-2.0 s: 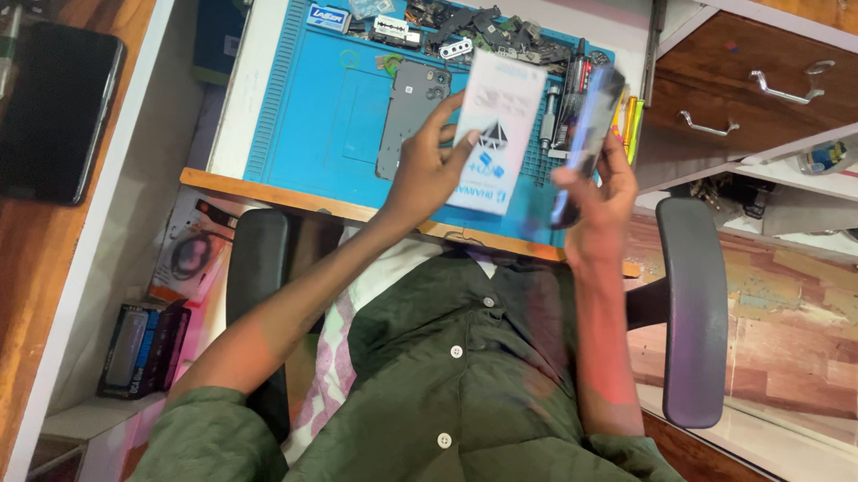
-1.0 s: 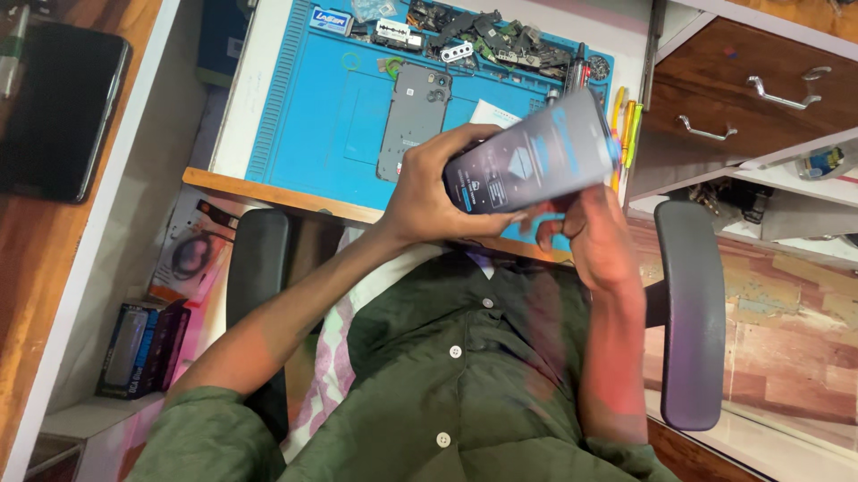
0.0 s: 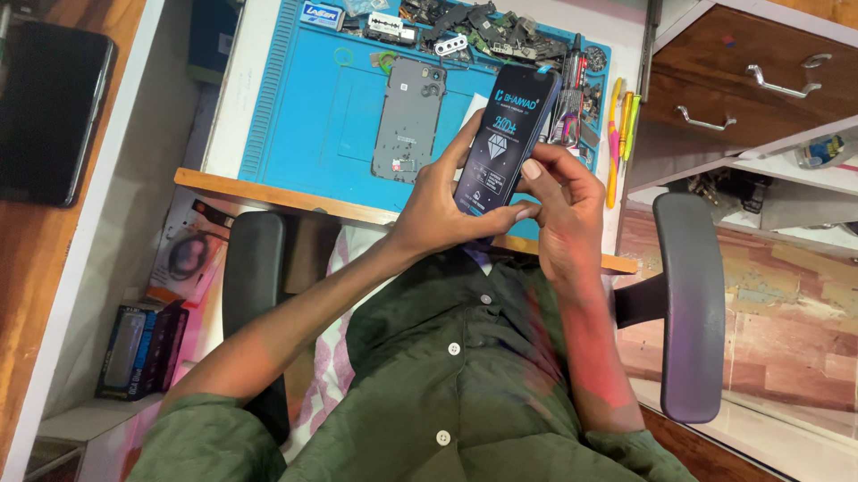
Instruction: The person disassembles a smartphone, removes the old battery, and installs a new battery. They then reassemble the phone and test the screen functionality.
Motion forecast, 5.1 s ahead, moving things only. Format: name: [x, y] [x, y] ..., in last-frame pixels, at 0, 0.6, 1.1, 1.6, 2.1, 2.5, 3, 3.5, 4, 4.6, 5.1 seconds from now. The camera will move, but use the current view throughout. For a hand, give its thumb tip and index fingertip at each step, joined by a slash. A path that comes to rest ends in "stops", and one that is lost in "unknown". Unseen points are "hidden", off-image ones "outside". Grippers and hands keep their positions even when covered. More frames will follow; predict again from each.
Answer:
blue smartphone with open back: [504, 145] [486, 122] [510, 113] [524, 123] [519, 141] [483, 188] [426, 171] [426, 172] [434, 160] [434, 157] [433, 168]
white screen protector packet: [473, 127] [473, 127] [473, 127] [473, 127] [473, 127] [473, 127] [473, 127] [458, 165] [409, 122] [402, 128] [418, 144]
left hand: [521, 216]/[492, 104] [479, 141]/[476, 106] [470, 136]/[462, 78] [484, 157]/[480, 82] [480, 174]/[476, 99] [429, 139]/[453, 101] [363, 112]/[403, 81] [396, 127]/[423, 68] [435, 167]/[393, 55] [450, 182]/[428, 95] [463, 198]/[430, 140]
right hand: [530, 167]/[523, 149] [495, 188]/[499, 144] [530, 171]/[524, 141] [535, 171]/[568, 113] [544, 188]/[544, 143] [509, 188]/[492, 157] [478, 176]/[481, 176] [472, 162]/[498, 160] [468, 164]/[471, 132] [456, 186]/[468, 156] [467, 201]/[482, 170]

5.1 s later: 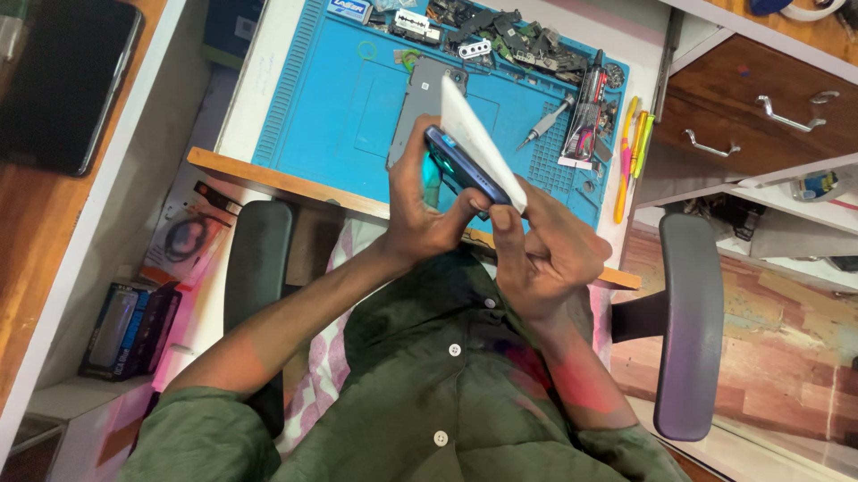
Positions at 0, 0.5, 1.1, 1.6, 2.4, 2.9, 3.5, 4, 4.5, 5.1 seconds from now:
blue smartphone with open back: [465, 169] [461, 199] [477, 176] [484, 167] [475, 175] [443, 184] [442, 167] [447, 164] [451, 173] [457, 183]
white screen protector packet: [480, 142] [485, 203] [524, 171] [532, 150] [502, 124] [590, 130] [522, 175] stops
left hand: [495, 201]/[463, 140] [502, 203]/[458, 157] [508, 194]/[470, 134] [509, 186]/[468, 113] [488, 148]/[484, 123] [407, 98]/[491, 97] [387, 83]/[490, 70] [391, 73]/[497, 72] [391, 84]/[513, 88] [405, 84]/[518, 96]
right hand: [498, 204]/[514, 175] [517, 211]/[502, 199] [510, 184]/[518, 163] [523, 197]/[527, 165] [501, 175]/[503, 144] [618, 126]/[609, 113] [503, 198]/[454, 192] [442, 253]/[444, 183] [493, 204]/[451, 170] [488, 208]/[455, 174]

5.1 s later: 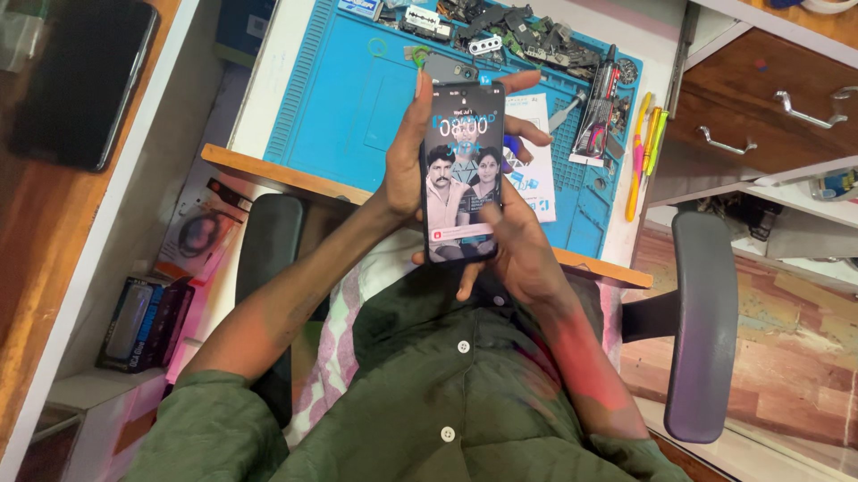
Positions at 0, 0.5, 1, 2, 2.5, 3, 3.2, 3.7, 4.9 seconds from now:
blue smartphone with open back: [464, 173] [484, 184] [495, 182] [496, 184] [490, 190] [487, 189] [488, 189] [481, 172] [486, 177]
left hand: [413, 72]/[527, 86] [432, 93]/[527, 90] [448, 102]/[508, 117] [447, 104]/[524, 113] [428, 89]/[531, 140] [424, 89]/[529, 126] [424, 91]/[528, 134] [413, 82]/[517, 109] [432, 97]/[528, 128]
right hand: [495, 198]/[463, 165] [545, 180]/[450, 186] [552, 179]/[458, 182] [550, 179]/[454, 171] [549, 186]/[454, 195] [546, 181]/[458, 181] [548, 179]/[454, 179] [523, 190]/[476, 170] [539, 176]/[502, 151]

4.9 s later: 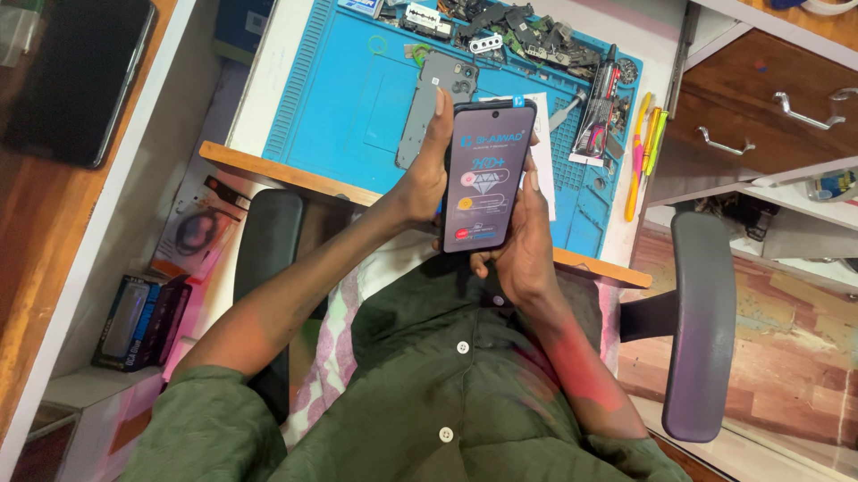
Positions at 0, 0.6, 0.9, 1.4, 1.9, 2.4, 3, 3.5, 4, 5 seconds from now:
blue smartphone with open back: [487, 178] [487, 180] [475, 176] [520, 140] [521, 131] [506, 152] stops
left hand: [433, 98]/[529, 129] [422, 102]/[535, 97] [422, 79]/[526, 79] [420, 68]/[462, 66] [441, 74]/[464, 78] [437, 70]/[459, 74] [467, 106]/[470, 108] [485, 135]/[480, 130] [485, 136]/[479, 131] [477, 128]/[472, 124]
right hand: [540, 177]/[503, 151] [527, 177]/[474, 187] [548, 179]/[465, 174] [494, 194]/[558, 130] [491, 169]/[554, 125] [477, 175]/[543, 138] [478, 167]/[546, 162] [538, 111]/[555, 114] [563, 133]/[568, 122] [479, 170]/[503, 129]

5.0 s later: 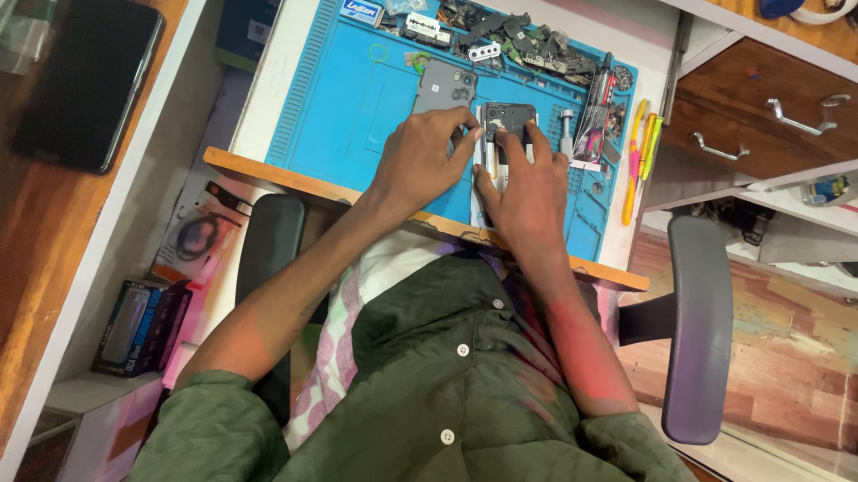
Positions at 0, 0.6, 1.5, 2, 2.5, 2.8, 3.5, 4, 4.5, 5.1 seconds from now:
blue smartphone with open back: [508, 158] [555, 139] [507, 158] [504, 162] [504, 161] [503, 161] [512, 154] stops
left hand: [478, 133]/[473, 128] [481, 134]/[475, 131] [483, 108]/[501, 74] [482, 105]/[501, 75] [482, 108]/[503, 72] [480, 108]/[505, 71] [459, 138]/[496, 104] [450, 120]/[455, 99] [428, 109]/[442, 87] [417, 94]/[414, 83]
right hand: [480, 174]/[504, 133] [594, 137]/[562, 103] [502, 180]/[523, 122] [493, 183]/[512, 135] [495, 177]/[513, 130] [493, 176]/[519, 128] [484, 166]/[542, 107] [479, 163]/[535, 117] [476, 161]/[534, 118] [471, 159]/[487, 128]

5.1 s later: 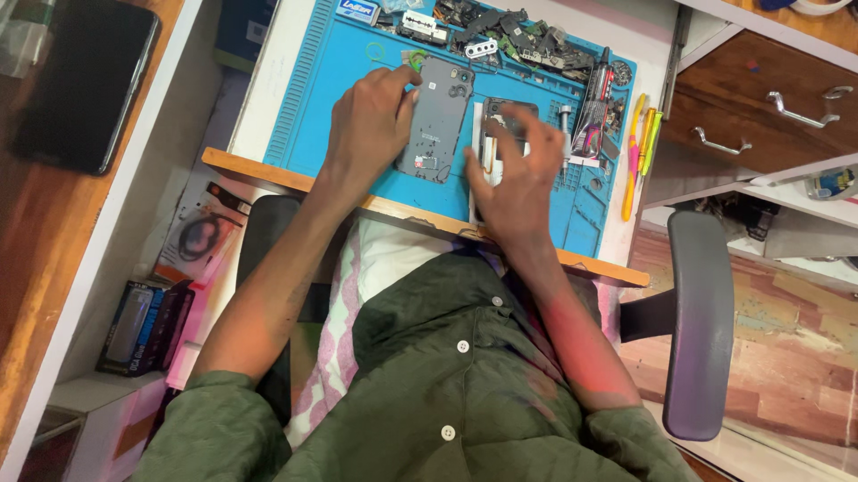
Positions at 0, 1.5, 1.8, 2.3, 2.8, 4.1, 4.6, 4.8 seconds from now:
blue smartphone with open back: [505, 153] [505, 153] [517, 158] [469, 137] [469, 134] [472, 174] [470, 182] [469, 183]
blue bottle with needle tip: [775, 3] [775, 3] [775, 3] [775, 3] outside [579, 180] stops
left hand: [416, 94]/[413, 83] [432, 109]/[448, 89] [444, 116]/[462, 98] [483, 121]/[516, 116] [482, 135]/[542, 137] [494, 147]/[530, 102] [495, 177]/[525, 113] [496, 176]/[524, 113]
right hand: [470, 158]/[486, 126] [483, 173]/[552, 127] [489, 180]/[565, 124] [513, 155]/[531, 86] outside [558, 199]/[566, 143] stops

